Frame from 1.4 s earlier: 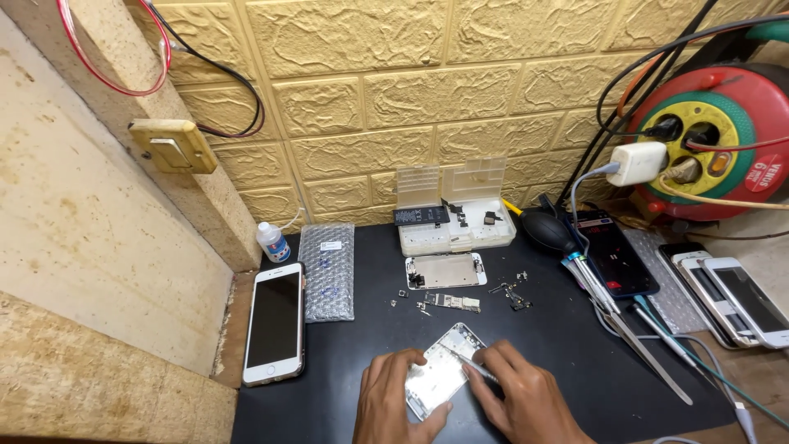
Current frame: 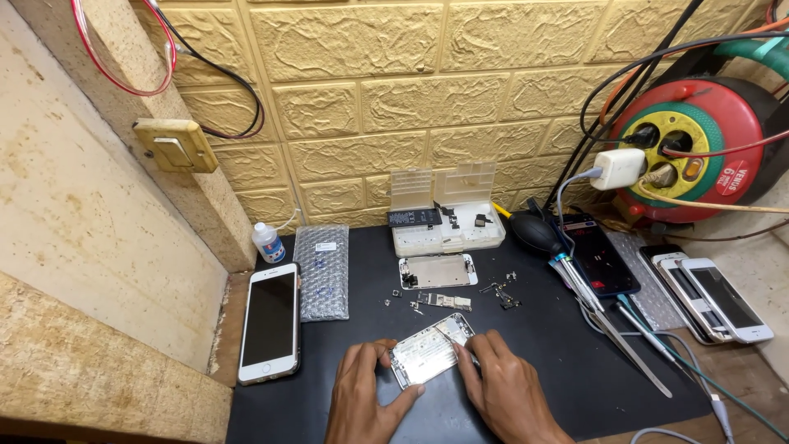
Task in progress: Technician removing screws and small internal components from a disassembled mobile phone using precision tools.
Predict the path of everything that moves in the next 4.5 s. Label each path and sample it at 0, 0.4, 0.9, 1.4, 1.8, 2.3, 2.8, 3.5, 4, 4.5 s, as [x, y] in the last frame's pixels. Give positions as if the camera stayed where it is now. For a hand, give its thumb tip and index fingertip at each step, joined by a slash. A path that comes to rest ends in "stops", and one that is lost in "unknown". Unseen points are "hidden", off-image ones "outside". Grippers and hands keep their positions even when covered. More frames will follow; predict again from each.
silver precision screwdriver: [459, 345] [460, 344] [460, 346] [465, 311] [421, 303] [416, 308] [427, 333] [449, 318] [445, 323] [439, 318]
tiny metal phone part: [418, 312] [418, 312] [418, 312] [418, 312] [417, 319] [415, 329] [414, 342] [427, 333] [429, 337] hidden
left hand: [419, 388]/[388, 371] [418, 388]/[387, 374] [419, 387]/[386, 375] [415, 386]/[393, 373] [414, 385]/[391, 372] [415, 385]/[390, 374] [406, 350]/[408, 338] [427, 340]/[408, 322] [427, 342]/[415, 324] [405, 329]/[401, 306]
right hand: [456, 354]/[467, 359] [455, 353]/[469, 359] [452, 354]/[468, 358] [461, 318]/[465, 314] [425, 316]/[441, 320] [423, 316]/[424, 304] [416, 343]/[420, 351] [435, 335]/[430, 333] [439, 342]/[440, 342] [436, 336]/[445, 341]

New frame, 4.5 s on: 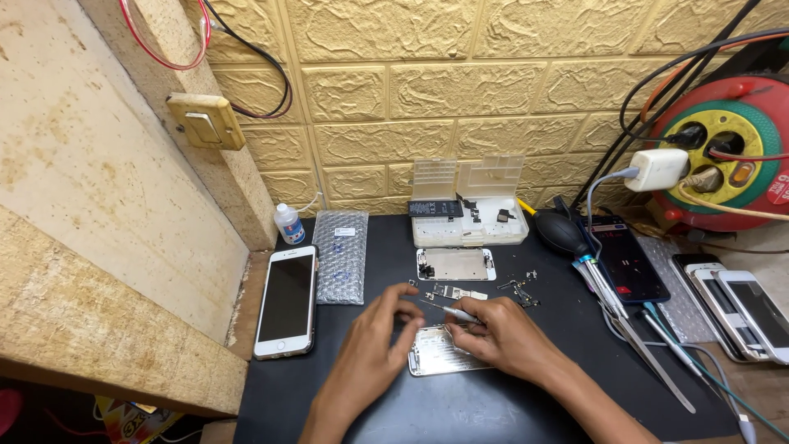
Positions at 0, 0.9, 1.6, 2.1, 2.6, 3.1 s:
silver precision screwdriver: [455, 312] [438, 322] [441, 315] [433, 321] [444, 312] [430, 320]
left hand: [421, 320]/[417, 297] [423, 330]/[424, 314] [425, 333]/[425, 313] [422, 332]/[422, 313] [422, 334]/[422, 314] [417, 337]/[418, 312]
right hand: [451, 330]/[460, 335] [442, 336]/[448, 332] [445, 328]/[454, 332] [441, 333]/[444, 326] [445, 326]/[453, 332] [442, 332]/[452, 332]

